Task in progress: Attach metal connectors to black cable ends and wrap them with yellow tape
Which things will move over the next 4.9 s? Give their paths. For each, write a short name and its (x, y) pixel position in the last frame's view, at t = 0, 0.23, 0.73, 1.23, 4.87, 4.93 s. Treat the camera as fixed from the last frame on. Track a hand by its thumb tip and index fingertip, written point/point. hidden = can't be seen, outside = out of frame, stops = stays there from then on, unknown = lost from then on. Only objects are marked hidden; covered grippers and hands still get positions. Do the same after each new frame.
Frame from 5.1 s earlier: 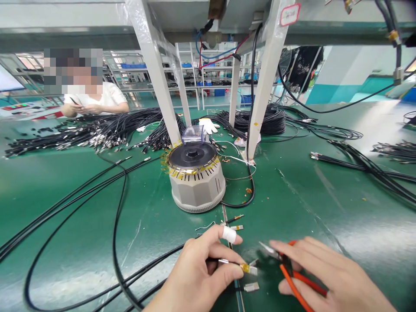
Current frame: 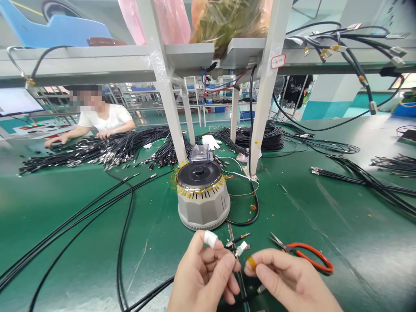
black cable with metal connector: (240, 250) (236, 245) (232, 240) (232, 240) (240, 250) (240, 250)
piece of yellow tape: hidden (249, 251) (250, 247) (254, 206) stops
left hand: (239, 252)/(222, 255) (235, 249)/(219, 248) (230, 244)/(217, 244) (232, 244)/(216, 242) (237, 255)/(229, 261) (238, 255)/(230, 259)

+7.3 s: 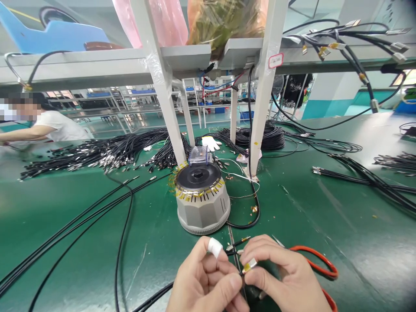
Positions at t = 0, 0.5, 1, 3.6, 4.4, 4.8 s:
black cable with metal connector: (248, 266) (254, 279) hidden (265, 303) (263, 296) (263, 296)
black cable with metal connector: hidden (244, 252) (244, 252) (244, 252) (251, 265) (254, 276)
piece of yellow tape: hidden hidden (247, 251) (247, 251) (251, 265) (253, 276)
right hand: (243, 272)/(245, 273) (255, 250)/(247, 257) (255, 273)/(248, 279) (273, 302)/outside (258, 262)/(256, 269) (261, 276)/(261, 272)

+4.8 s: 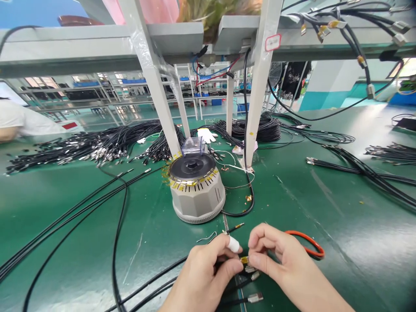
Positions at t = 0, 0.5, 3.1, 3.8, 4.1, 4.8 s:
black cable with metal connector: (244, 259) (240, 264) (249, 274) (245, 278) (247, 271) (246, 266)
piece of yellow tape: (244, 259) (240, 264) (248, 276) (245, 281) (246, 269) (245, 265)
left hand: (240, 262)/(239, 264) (233, 270)/(226, 270) (236, 271)/(238, 273) (240, 272)/(236, 270) (251, 272)/(237, 261) (243, 265)/(235, 253)
right hand: (252, 259)/(252, 255) (245, 263)/(253, 262) (254, 269)/(255, 283) (248, 268)/(250, 278) (247, 256)/(245, 259) (249, 258)/(250, 265)

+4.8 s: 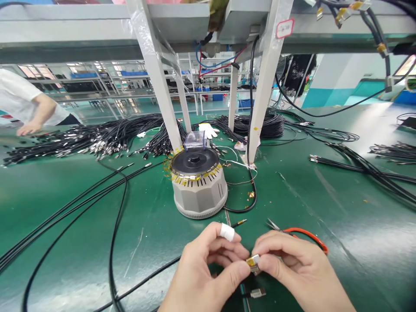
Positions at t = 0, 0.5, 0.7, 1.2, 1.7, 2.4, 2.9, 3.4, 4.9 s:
black cable with metal connector: (253, 263) (255, 268) (255, 270) (254, 271) (252, 269) (249, 265) (250, 273) (250, 273) (222, 221)
piece of yellow tape: (251, 262) (253, 270) (253, 272) (253, 272) (251, 269) (249, 265) (246, 265) (249, 269) (248, 255)
left hand: (249, 262)/(241, 249) (246, 265)/(249, 241) (240, 272)/(249, 254) (249, 268)/(247, 254) (244, 270)/(244, 256) (237, 262)/(242, 255) (241, 253)/(241, 258) (256, 256)/(244, 244) (217, 228)/(212, 237)
right hand: (255, 255)/(255, 262) (253, 261)/(253, 274) (256, 267)/(255, 281) (254, 263)/(253, 277) (253, 263)/(252, 276) unknown

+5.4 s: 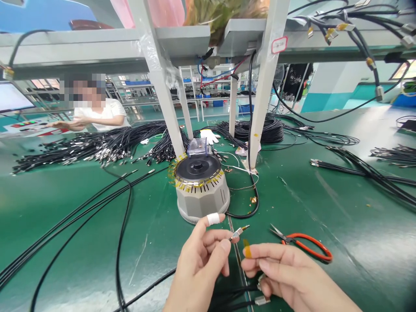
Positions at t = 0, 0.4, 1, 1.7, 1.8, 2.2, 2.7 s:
black cable with metal connector: (236, 234) (230, 229) (226, 229) (227, 228) (226, 225) (233, 231) (232, 235)
piece of yellow tape: (247, 250) (237, 255) (237, 251) (248, 244) (250, 232) (254, 200) (252, 201)
left hand: (232, 237)/(222, 220) (236, 237)/(221, 219) (232, 236)/(227, 223) (230, 232)/(217, 213) (227, 229)/(215, 212) (227, 230)/(217, 219) (226, 233)/(225, 228)
right hand: (257, 260)/(248, 255) (252, 260)/(242, 251) (249, 239)/(239, 260) (251, 235)/(258, 250) (262, 213)/(267, 224) (254, 196)/(261, 200) (247, 168)/(243, 172)

